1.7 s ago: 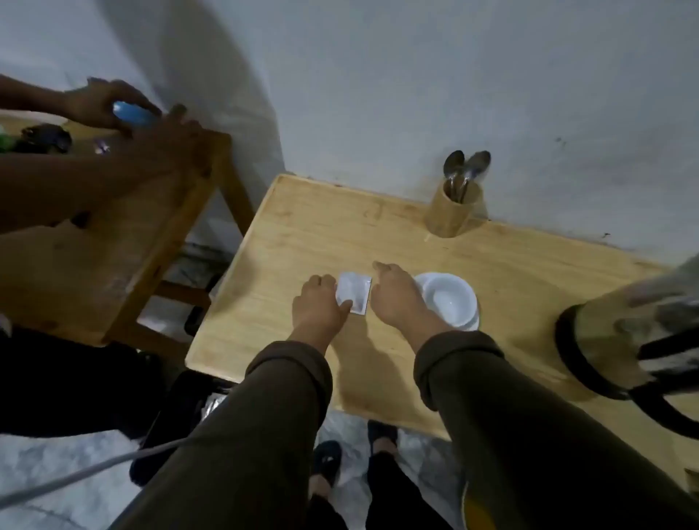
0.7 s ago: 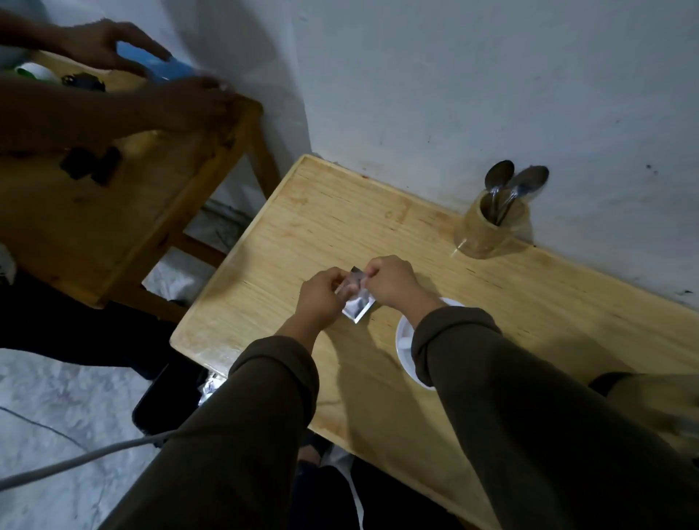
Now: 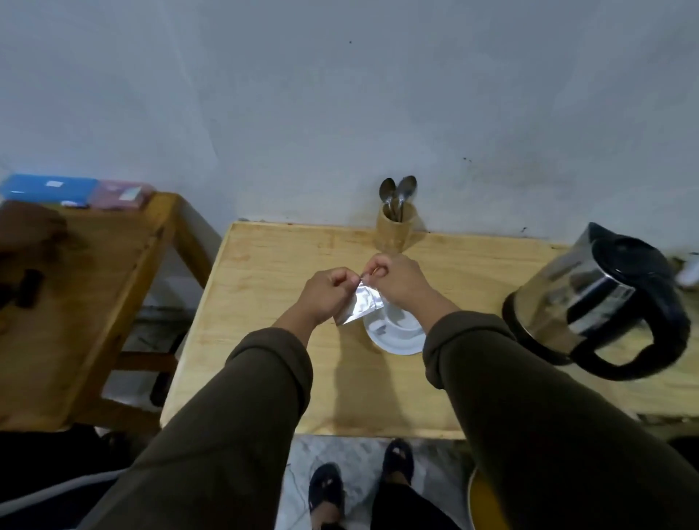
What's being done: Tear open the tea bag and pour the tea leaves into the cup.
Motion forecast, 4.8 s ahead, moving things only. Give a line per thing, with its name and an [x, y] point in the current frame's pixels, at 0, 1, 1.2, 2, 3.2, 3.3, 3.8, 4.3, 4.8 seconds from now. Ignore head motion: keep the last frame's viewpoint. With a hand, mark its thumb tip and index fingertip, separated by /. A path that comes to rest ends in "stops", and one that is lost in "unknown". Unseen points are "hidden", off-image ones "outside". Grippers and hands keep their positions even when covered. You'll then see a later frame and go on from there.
silver foil tea sachet: [359, 303] [416, 284] [413, 285] [405, 300] [404, 299] [404, 299] [407, 298] [407, 296] [406, 292]
left hand: [356, 279]/[360, 290] [409, 262]/[420, 270] [405, 262]/[417, 267] [394, 275]/[398, 289] [384, 271]/[382, 285] [383, 284]/[387, 284] [386, 292]/[387, 293] [390, 296]/[394, 299] [400, 295]/[395, 296]
right hand: [365, 280]/[364, 280] [427, 260]/[421, 261] [422, 264]/[417, 265] [430, 298]/[428, 299] [425, 299]/[428, 304] [427, 299]/[429, 303] [430, 296]/[426, 302] [424, 288]/[422, 295] [421, 289]/[420, 294]

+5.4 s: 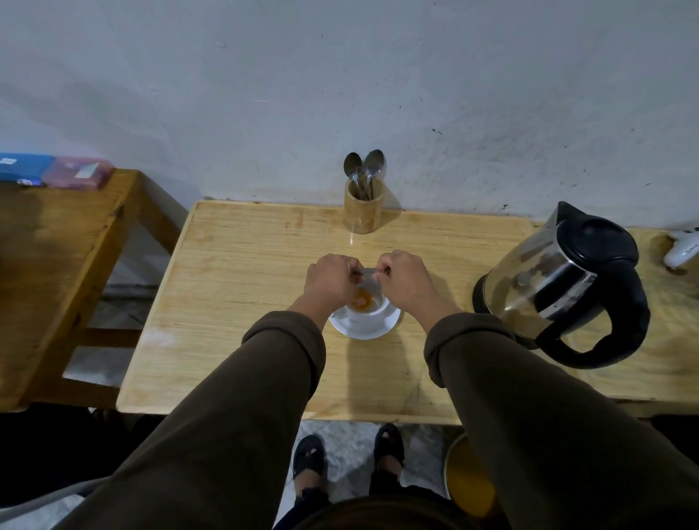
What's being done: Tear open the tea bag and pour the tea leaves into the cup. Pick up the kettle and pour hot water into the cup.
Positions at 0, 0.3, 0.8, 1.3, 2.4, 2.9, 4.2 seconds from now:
silver foil tea sachet: [367, 279] [366, 277] [365, 283] [358, 290] [281, 309] [285, 303] [282, 313]
steel electric kettle with black handle: [561, 284] [561, 284] [561, 284] [561, 284] [561, 284] [561, 284] [529, 266]
left hand: [355, 275]/[361, 274] [352, 275]/[352, 275] [346, 281]/[350, 282] [344, 290]/[352, 284] [262, 324]/[268, 317] [280, 317]/[281, 306] [382, 340]/[355, 329]
right hand: [379, 272]/[379, 276] [378, 273]/[379, 277] [387, 274]/[384, 263] [368, 297]/[363, 302] [286, 327]/[284, 336] [299, 296]/[293, 290] [600, 314]/[613, 306]

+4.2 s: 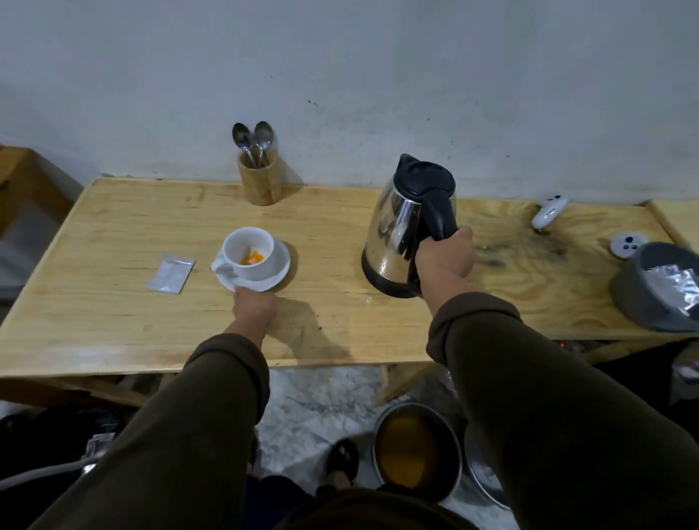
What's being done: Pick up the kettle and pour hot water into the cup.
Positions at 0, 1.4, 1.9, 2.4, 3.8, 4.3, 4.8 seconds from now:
steel electric kettle with black handle: [410, 226] [323, 223] [313, 218] [314, 213] [323, 226] [377, 217] [415, 224]
left hand: [265, 291]/[244, 286] [258, 291]/[244, 290] [259, 296]/[234, 283] [261, 298]/[232, 281] [263, 296]/[232, 283] [271, 276]/[269, 274] [273, 284]/[251, 287]
right hand: [432, 242]/[443, 236] [289, 170]/[284, 168] [267, 164]/[264, 162] [270, 164]/[269, 164] [314, 164]/[307, 159] [422, 203]/[427, 190] [442, 241]/[452, 232]

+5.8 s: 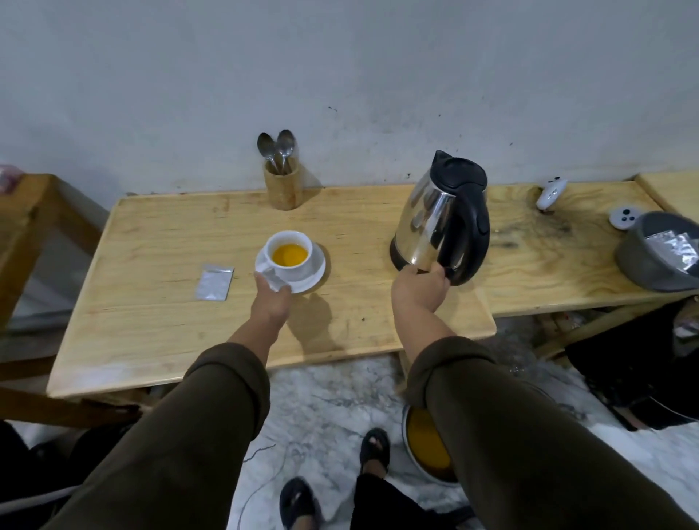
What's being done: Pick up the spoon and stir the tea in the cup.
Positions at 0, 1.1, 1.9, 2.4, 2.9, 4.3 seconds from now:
metal spoon: [271, 157] [271, 157] [271, 150] [282, 140] [301, 237] [289, 238]
left hand: [289, 282]/[257, 266] [262, 256]/[268, 259] [266, 256]/[271, 250] [266, 253]/[270, 260] [266, 258]/[269, 274] [264, 260]/[265, 270]
right hand: [415, 268]/[437, 262] [283, 153]/[283, 158] [271, 149]/[270, 153] [284, 137]/[280, 140] [302, 234]/[291, 234] [293, 230]/[289, 235]

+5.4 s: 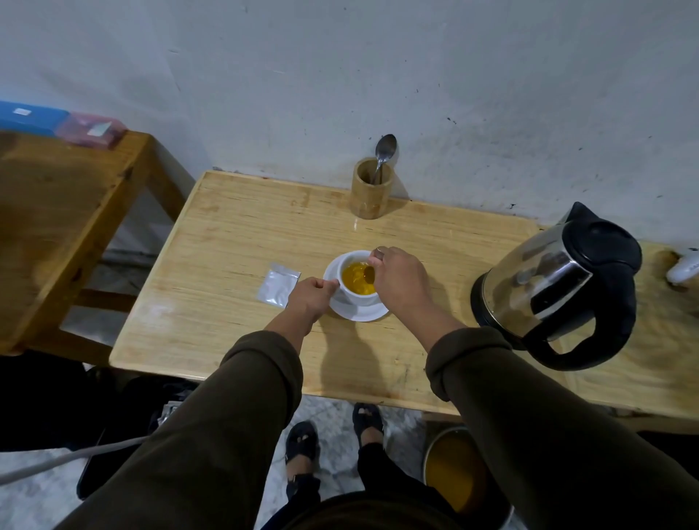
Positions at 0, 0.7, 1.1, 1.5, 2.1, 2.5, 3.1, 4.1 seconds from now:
right hand: [376, 253]/[373, 254] [372, 256]/[365, 258] [376, 251]/[373, 252] [367, 256]/[369, 264] [369, 257]/[369, 266] [369, 258]/[362, 264] [370, 256]/[363, 262] [376, 249]/[370, 254]

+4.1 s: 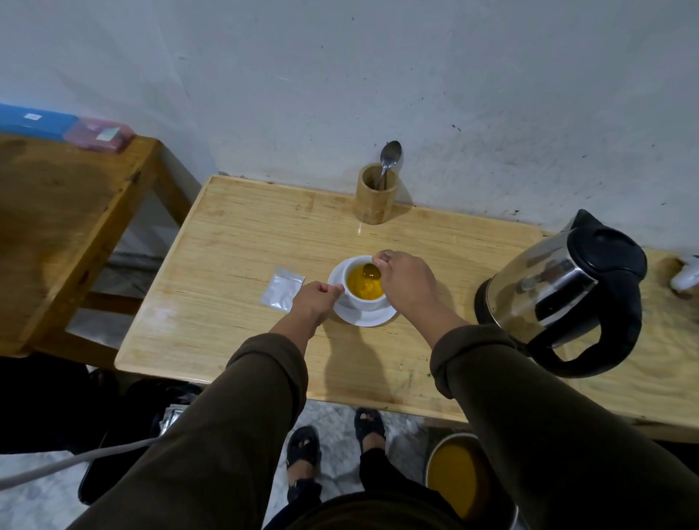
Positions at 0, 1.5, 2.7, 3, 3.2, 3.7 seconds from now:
metal spoon: [378, 263] [379, 304] [420, 327] [418, 322] stops
right hand: [381, 254]/[375, 259] [380, 310]/[365, 307] [419, 339]/[417, 332] [414, 333]/[411, 333] [412, 333]/[412, 334] [426, 309]/[424, 319]

